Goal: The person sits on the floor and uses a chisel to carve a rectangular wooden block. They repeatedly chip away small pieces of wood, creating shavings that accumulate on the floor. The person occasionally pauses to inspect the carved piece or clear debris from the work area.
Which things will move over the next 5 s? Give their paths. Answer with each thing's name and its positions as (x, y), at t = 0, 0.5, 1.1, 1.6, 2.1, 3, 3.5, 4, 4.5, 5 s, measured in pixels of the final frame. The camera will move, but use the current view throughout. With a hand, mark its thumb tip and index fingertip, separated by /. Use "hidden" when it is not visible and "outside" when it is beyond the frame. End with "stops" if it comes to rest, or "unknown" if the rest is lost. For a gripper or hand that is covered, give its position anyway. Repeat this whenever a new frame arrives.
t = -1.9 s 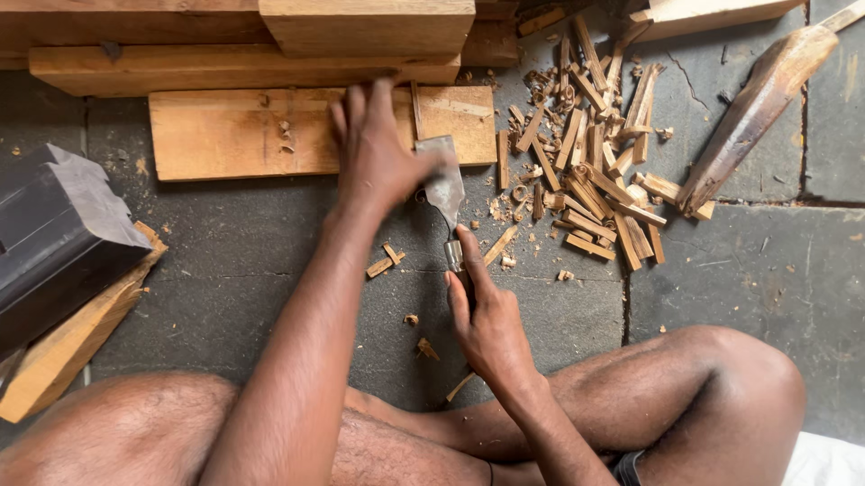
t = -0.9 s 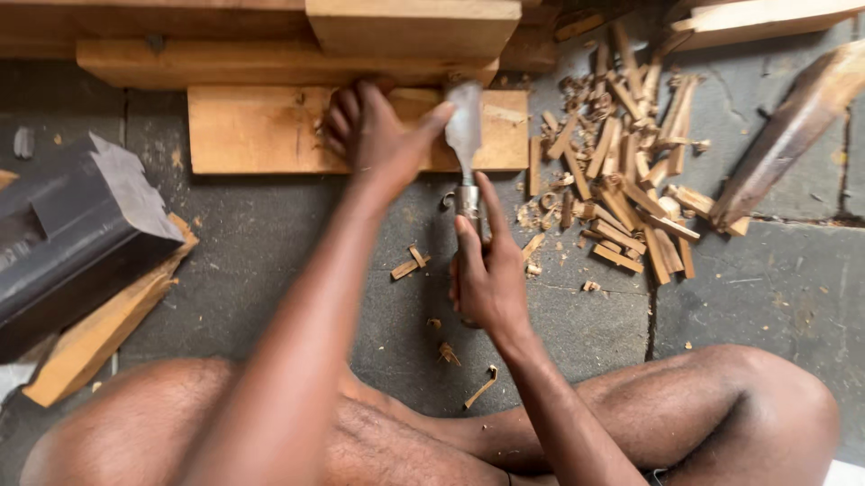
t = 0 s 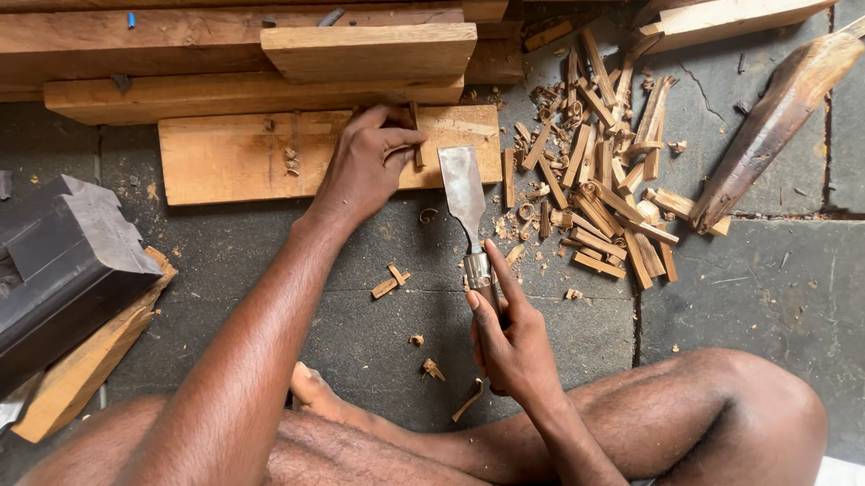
wide chisel with wooden handle: (476, 261) (475, 261) (479, 260) (479, 257) (477, 256) (470, 259) (452, 265) (448, 256) (440, 204) (503, 217)
left hand: (409, 156)/(420, 139) (426, 160)/(395, 122) (404, 146)/(397, 132) (410, 144)/(398, 123) (398, 137)/(393, 139) (409, 141)/(400, 138) (418, 141)/(396, 135) (445, 181)/(360, 109) (442, 117)/(351, 98) (378, 167)/(359, 145)
right hand: (471, 299)/(491, 244) (470, 300)/(491, 245) (472, 297)/(494, 244) (473, 295)/(495, 241) (472, 294)/(494, 244) (465, 298)/(486, 241) (450, 300)/(466, 243) (444, 287)/(462, 232) (437, 237)/(456, 190) (488, 254)/(520, 204)

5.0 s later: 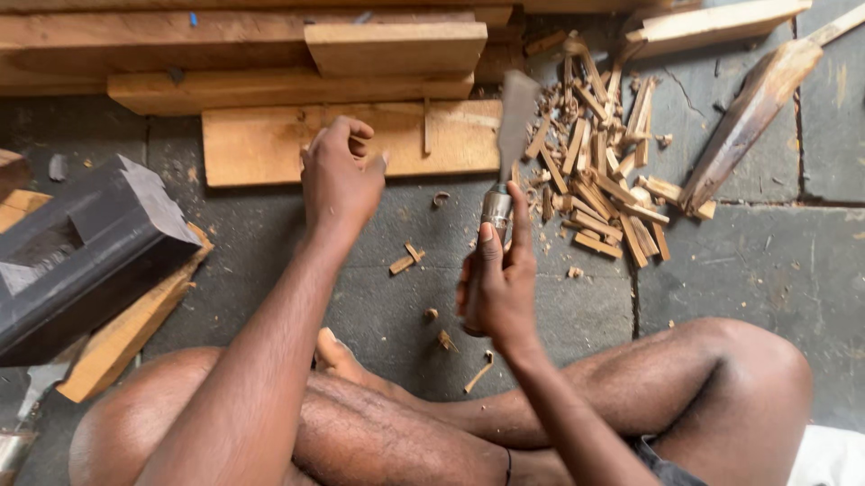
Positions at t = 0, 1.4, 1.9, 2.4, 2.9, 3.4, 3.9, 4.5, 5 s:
wide chisel with wooden handle: (499, 200) (462, 243) (458, 231) (439, 191) (504, 210) (478, 240) (460, 237) (454, 226) (442, 193)
left hand: (383, 159)/(366, 138) (442, 139)/(415, 130) (453, 159)/(377, 100) (442, 109)/(356, 90) (430, 141)/(401, 129) (434, 126)/(419, 132) (436, 128)/(394, 117) (455, 166)/(373, 102) (439, 120)/(385, 115)
right hand: (486, 233)/(514, 189) (459, 271)/(474, 219) (454, 257)/(468, 208) (432, 211)/(450, 167) (497, 239)/(515, 199) (476, 273)/(491, 221) (457, 264)/(473, 209) (452, 251)/(467, 204) (439, 219)/(454, 179)

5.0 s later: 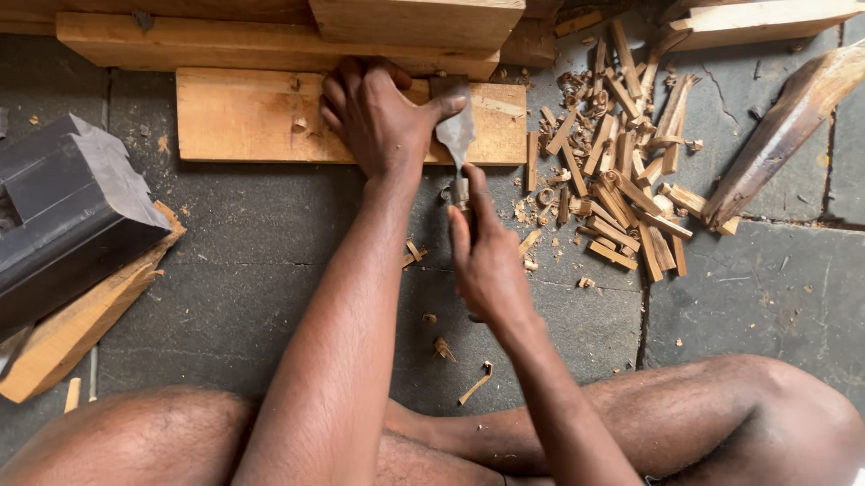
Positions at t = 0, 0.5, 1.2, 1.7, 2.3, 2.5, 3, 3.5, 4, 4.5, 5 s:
wide chisel with wooden handle: (459, 188) (534, 213) (501, 244) (490, 247) (481, 240) (475, 231) (461, 194) (517, 206) (507, 226) (487, 235) (487, 235)
small thin wooden peg: (452, 105) (452, 105) (443, 104) (449, 104) (450, 105) (450, 105) (450, 105) (450, 105) (428, 99) (531, 190) (551, 196)
left hand: (461, 104)/(400, 93) (429, 129)/(406, 117) (441, 105)/(435, 110) (456, 109)/(410, 97) (480, 162)/(393, 81) (476, 152)/(392, 83) (467, 106)/(392, 91) (430, 128)/(403, 90) (409, 125)/(417, 114) (277, 263)/(272, 226) (518, 213)/(540, 158)
right hand: (454, 218)/(473, 173) (515, 236)/(543, 189) (489, 277)/(508, 223) (480, 281)/(497, 224) (473, 269)/(491, 218) (468, 260)/(487, 210) (457, 229)/(479, 182) (499, 235)/(519, 191) (491, 259)/(507, 205) (521, 198)/(524, 185) (562, 225)/(552, 219)

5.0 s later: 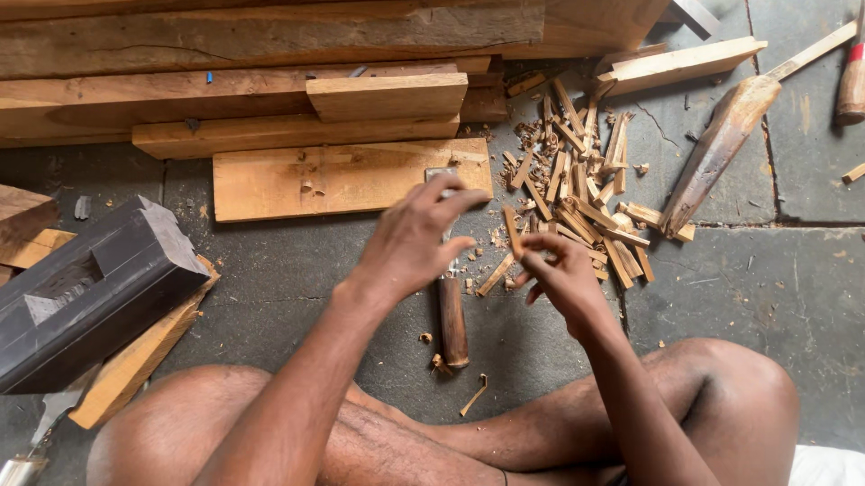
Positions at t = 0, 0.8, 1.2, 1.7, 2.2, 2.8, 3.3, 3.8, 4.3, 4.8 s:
small thin wooden peg: (512, 232) (494, 247) (494, 243) (503, 251) (496, 264) (498, 261) (495, 258) (495, 256) (492, 252) (474, 278)
left hand: (472, 245)/(482, 200) (474, 265)/(470, 248) (479, 260)/(479, 242) (494, 269)/(490, 256) (495, 262)/(502, 268) (492, 264)/(495, 268) (491, 272)/(494, 262) (487, 274)/(488, 262) (488, 275)/(482, 262) (482, 248)/(475, 236)
right hand: (522, 255)/(516, 251) (525, 237)/(514, 239) (522, 238)/(510, 226) (526, 237)/(513, 232) (520, 239)/(515, 238) (519, 237)/(509, 237) (520, 235)/(509, 236) (519, 238)/(506, 228) (512, 242)/(501, 228) (490, 255)/(486, 230)

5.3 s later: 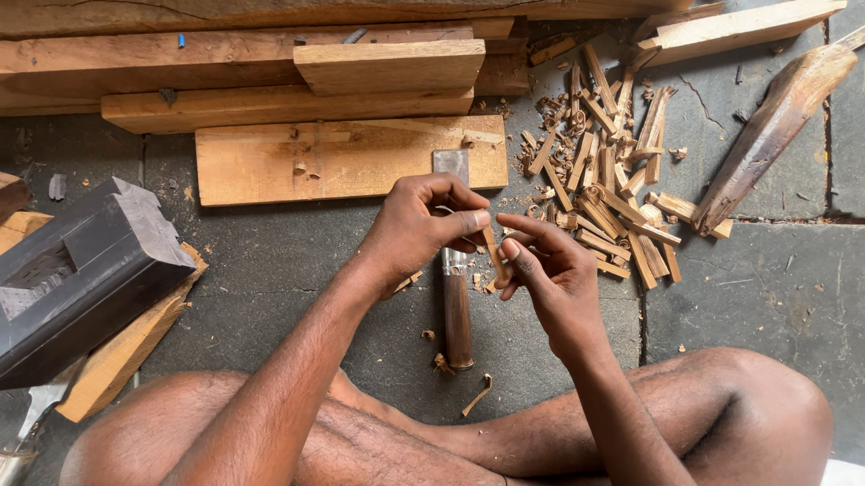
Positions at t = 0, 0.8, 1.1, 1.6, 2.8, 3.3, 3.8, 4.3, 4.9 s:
wide chisel with wooden handle: (454, 258) (454, 258) (454, 258) (454, 258) (454, 258) (468, 237) (532, 213) (457, 254) (434, 255)
small thin wooden peg: (493, 252) (496, 224) (500, 226) (501, 239) (382, 160) (397, 128) (406, 131) (416, 134) (414, 136)
left hand: (484, 214)/(483, 209) (476, 200)/(477, 199) (488, 233)/(473, 216) (490, 259)/(484, 241) (394, 164)/(383, 146) (406, 136)/(390, 134) (418, 138)/(403, 137) (423, 133)/(405, 144) (429, 136)/(388, 139)
right hand: (508, 249)/(502, 221) (514, 246)/(513, 226) (519, 245)/(516, 224) (507, 252)/(516, 215) (425, 311)/(489, 214) (473, 309)/(496, 256) (524, 277)/(553, 237) (463, 308)/(489, 250) (446, 304)/(469, 249)

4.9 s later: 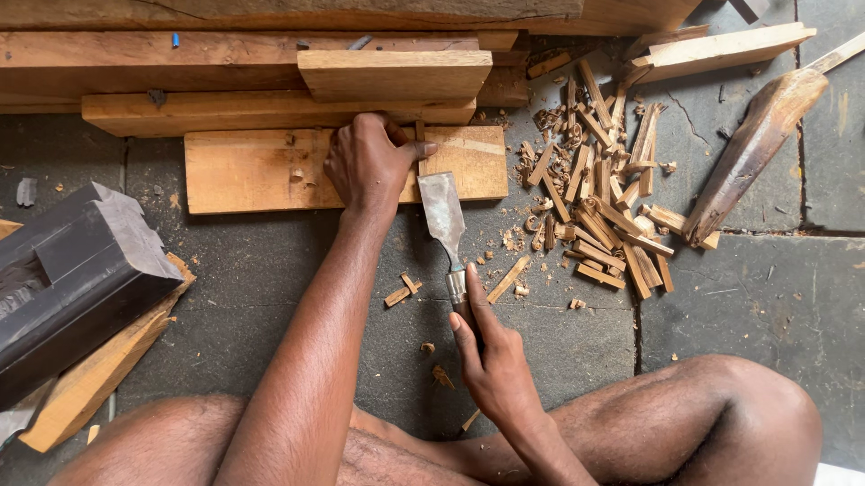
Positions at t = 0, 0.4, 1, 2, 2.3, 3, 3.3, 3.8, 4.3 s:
wide chisel with wooden handle: (457, 278) (446, 275) (429, 221) (419, 211) (422, 233) (522, 226) (548, 274) (558, 257) (522, 269)
small thin wooden peg: (420, 149) (423, 147) hidden hidden hidden (422, 151) (432, 152) (448, 154) (406, 144)
left hand: (434, 149)/(392, 150) (452, 209)/(365, 133) (442, 154)/(346, 121) (354, 18)/outside (323, 19)/outside (434, 166)/(407, 159) (393, 164)/(402, 169) (440, 170)/(445, 178) (419, 160)/(395, 153)
right hand: (453, 321)/(476, 265) (451, 316)/(474, 263) (430, 256)/(458, 199) (434, 247)/(459, 199) (436, 265)/(463, 214) (521, 258)/(554, 215) (532, 301)/(560, 256) (535, 297)/(564, 252) (506, 306)/(536, 251)

